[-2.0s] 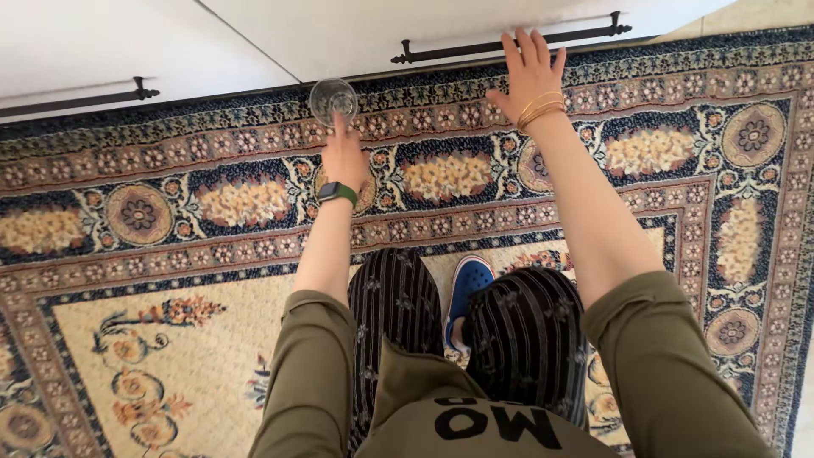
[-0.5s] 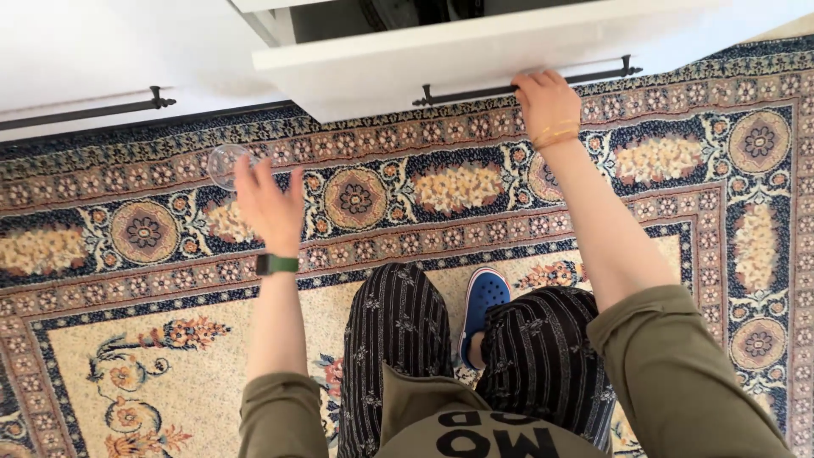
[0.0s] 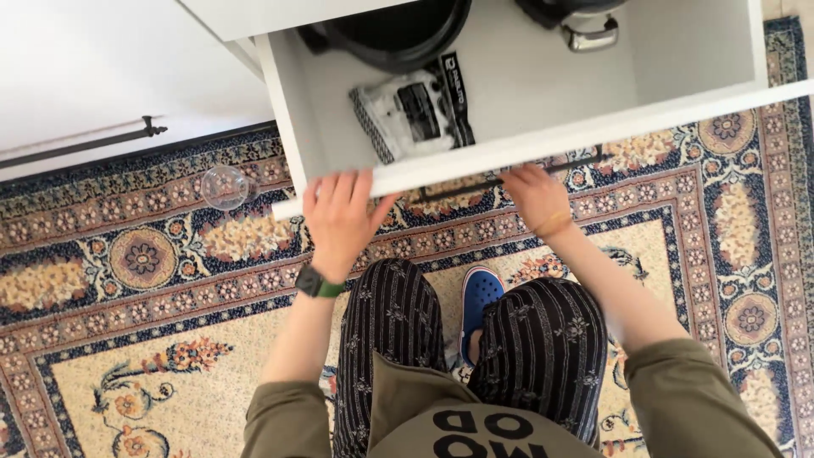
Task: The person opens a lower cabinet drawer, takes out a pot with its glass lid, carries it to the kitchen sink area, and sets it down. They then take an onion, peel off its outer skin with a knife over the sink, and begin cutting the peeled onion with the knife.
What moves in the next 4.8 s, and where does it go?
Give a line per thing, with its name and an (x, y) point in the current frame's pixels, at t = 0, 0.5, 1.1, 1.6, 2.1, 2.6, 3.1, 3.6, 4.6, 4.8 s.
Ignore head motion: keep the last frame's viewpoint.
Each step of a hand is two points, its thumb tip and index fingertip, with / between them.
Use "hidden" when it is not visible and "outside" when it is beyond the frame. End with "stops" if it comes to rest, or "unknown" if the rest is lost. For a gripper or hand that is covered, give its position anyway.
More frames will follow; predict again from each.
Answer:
white drawer with black handle: (521, 108) (536, 155) (543, 181) stops
dark two-handled pot: (388, 19) (388, 19) (397, 59) (408, 80) (419, 85) (452, 120) (389, 261) outside (272, 318) (271, 335)
glass pot lid: (388, 13) (388, 13) (395, 56) (405, 77) (417, 82) (450, 111) (385, 247) outside (271, 319) (272, 335)
left hand: (397, 189)/(365, 171) (416, 261)/(387, 230) (343, 82)/(307, 74) (348, 90)/(309, 107) (366, 98)/(334, 102) (378, 122)/(341, 130) (281, 234)/(234, 192) outside (251, 342)/(235, 342) (250, 340)/(199, 353)
right hand: (506, 185)/(503, 174) (520, 229)/(530, 222) (520, 245)/(521, 224) (481, 75)/(508, 68) (473, 71)/(513, 59) (531, 107)/(556, 81) (544, 257)/(582, 182) outside/(284, 358) (331, 286)/(351, 264) (325, 301)/(357, 268)

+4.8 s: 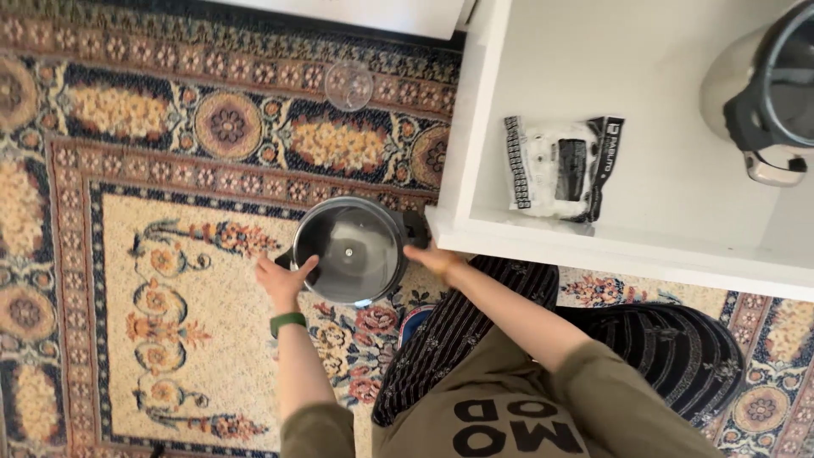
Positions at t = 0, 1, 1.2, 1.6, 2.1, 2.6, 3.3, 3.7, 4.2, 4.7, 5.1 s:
clear plastic cup: (348, 85) (348, 85) (348, 85) (348, 85) (348, 85) (348, 85) (447, 80) (474, 82) stops
white drawer with black handle: (642, 165) (720, 155) (730, 133) (730, 92) (701, 53) stops
dark two-handled pot: (351, 252) (351, 252) (351, 252) (351, 252) (351, 252) (351, 252) (351, 252) (351, 252) (351, 252) (351, 252) (362, 268)
glass pot lid: (348, 252) (348, 252) (348, 252) (348, 252) (348, 252) (348, 252) (348, 252) (348, 252) (348, 252) (348, 252) (360, 268)
left hand: (314, 259)/(262, 252) (522, 200)/(547, 181) (527, 167)/(559, 143) (535, 143)/(556, 86) (398, 147)/(358, 98) (389, 123)/(330, 80) (455, 103)/(435, 54) (482, 107)/(463, 59) (499, 110)/(460, 57) (285, 194)/(264, 198) (306, 253)/(284, 258)
right hand: (402, 250)/(434, 230) (653, 220)/(611, 184) (663, 186)/(618, 156) (678, 102)/(623, 93) (569, 75)/(572, 59) (536, 228)/(530, 185) (556, 211)/(551, 181) (561, 214)/(557, 185) (560, 217)/(559, 187) (445, 221)/(451, 202) (421, 245)/(416, 232)

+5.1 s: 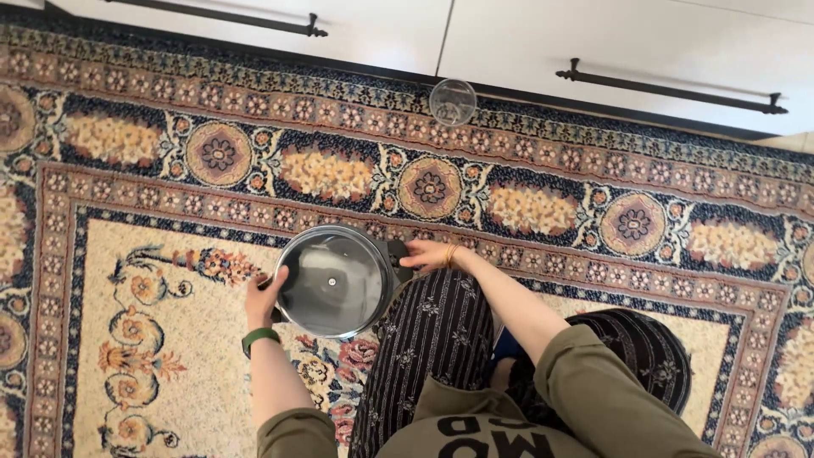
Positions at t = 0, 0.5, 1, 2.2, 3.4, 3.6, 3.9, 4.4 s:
dark two-handled pot: (333, 282) (354, 258) (368, 206) hidden hidden hidden hidden hidden
glass pot lid: (332, 282) (353, 258) (369, 207) hidden hidden hidden hidden hidden
left hand: (284, 270)/(263, 275) (319, 266)/(296, 260) (313, 216)/(278, 210) unknown
right hand: (400, 264)/(397, 252) (399, 244)/(414, 230) (417, 184)/(442, 169) unknown

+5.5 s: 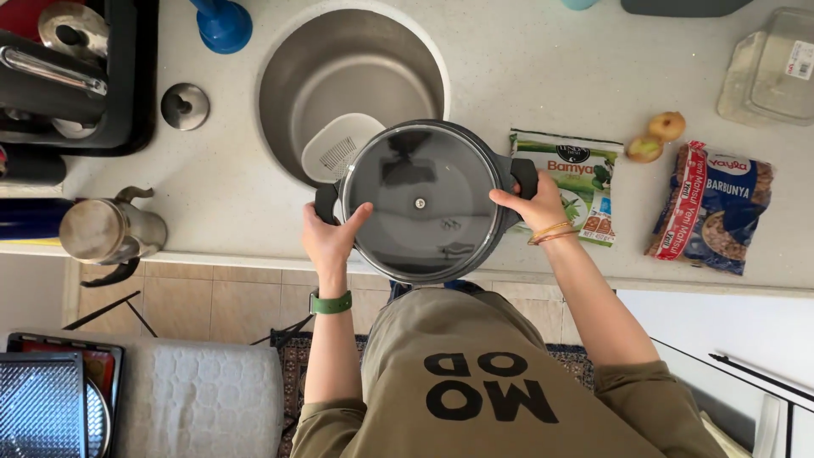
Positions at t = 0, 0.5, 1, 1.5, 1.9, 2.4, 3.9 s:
glass pot lid: (420, 204) (423, 206) (412, 207) (381, 155) (314, 119) (314, 111) (270, 122)
left hand: (369, 206)/(330, 209) (376, 233)/(326, 233) (367, 243)/(351, 241) (331, 214)/(316, 210) (272, 174)/(257, 176) (267, 162)/(253, 166) (234, 181)/(222, 188)
right hand: (493, 196)/(519, 189) (496, 204)/(532, 168) (489, 208)/(528, 165) (408, 130)/(440, 33) (363, 16)/outside (351, 5)/(333, 30) (410, 34)/(422, 39)

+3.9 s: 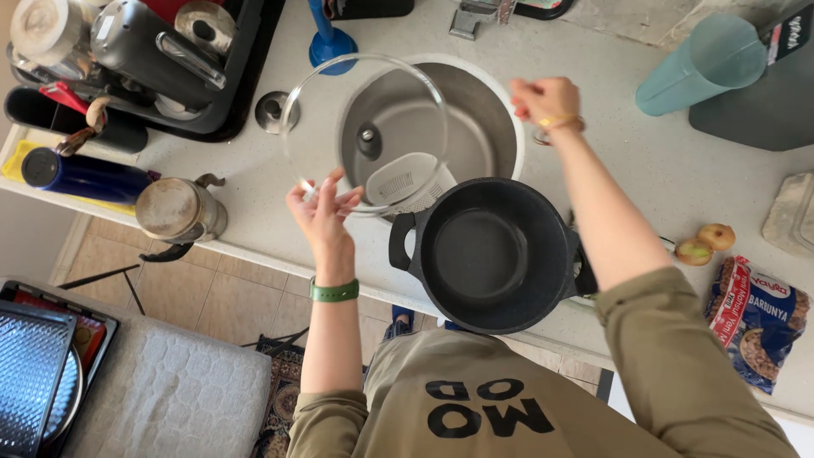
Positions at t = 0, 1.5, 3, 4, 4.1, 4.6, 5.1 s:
dark two-handled pot: (492, 256) (492, 256) (581, 255) (601, 252) (599, 251) (616, 251) (624, 261)
glass pot lid: (366, 135) (314, 202) stops
green bag of okra: (647, 255) (647, 255) (697, 160) (671, 157) (668, 154) (674, 159) (674, 159)
left hand: (327, 180)/(312, 183) (352, 256)/(344, 257) (537, 313)/(533, 301) (564, 310)/(558, 297) (564, 309)/(556, 296) (583, 301)/(555, 281) (579, 307)/(596, 280)
right hand: (510, 90)/(516, 97) (631, 287)/(654, 278) (717, 181)/(712, 177) (680, 176)/(701, 165) (682, 172)/(702, 156) (700, 167)/(737, 146) (583, 305)/(604, 268)

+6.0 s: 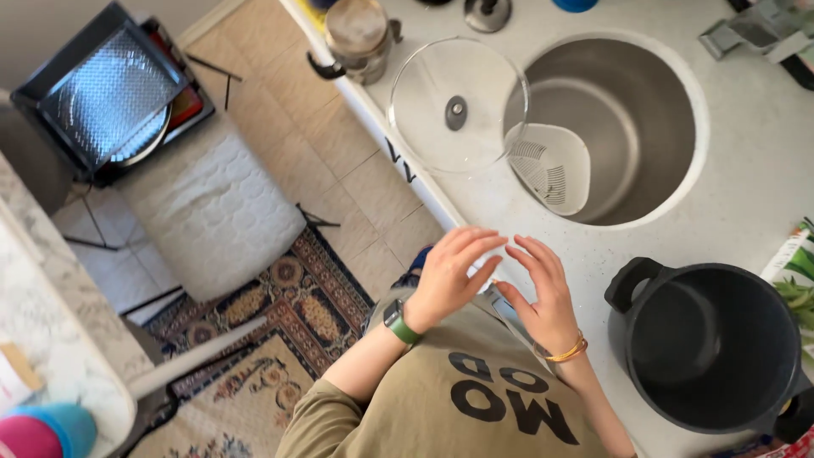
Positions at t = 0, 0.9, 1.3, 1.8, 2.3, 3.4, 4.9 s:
wooden-handled knife: hidden hidden hidden hidden (574, 165) (688, 322) (687, 205)
yellow onion: (804, 391) (804, 391) (804, 391) (804, 391) (804, 391) (802, 388) (652, 235)
left hand: (498, 260)/(503, 239) outside outside outside (529, 201)/(547, 185) (661, 342)/(673, 333) (663, 247)/(637, 194)
right hand: (497, 285)/(509, 251) (450, 192)/(469, 166) (449, 199)/(468, 175) (508, 264)/(527, 240) (534, 276)/(554, 254) (793, 391)/(813, 376) (698, 242)/(649, 216)

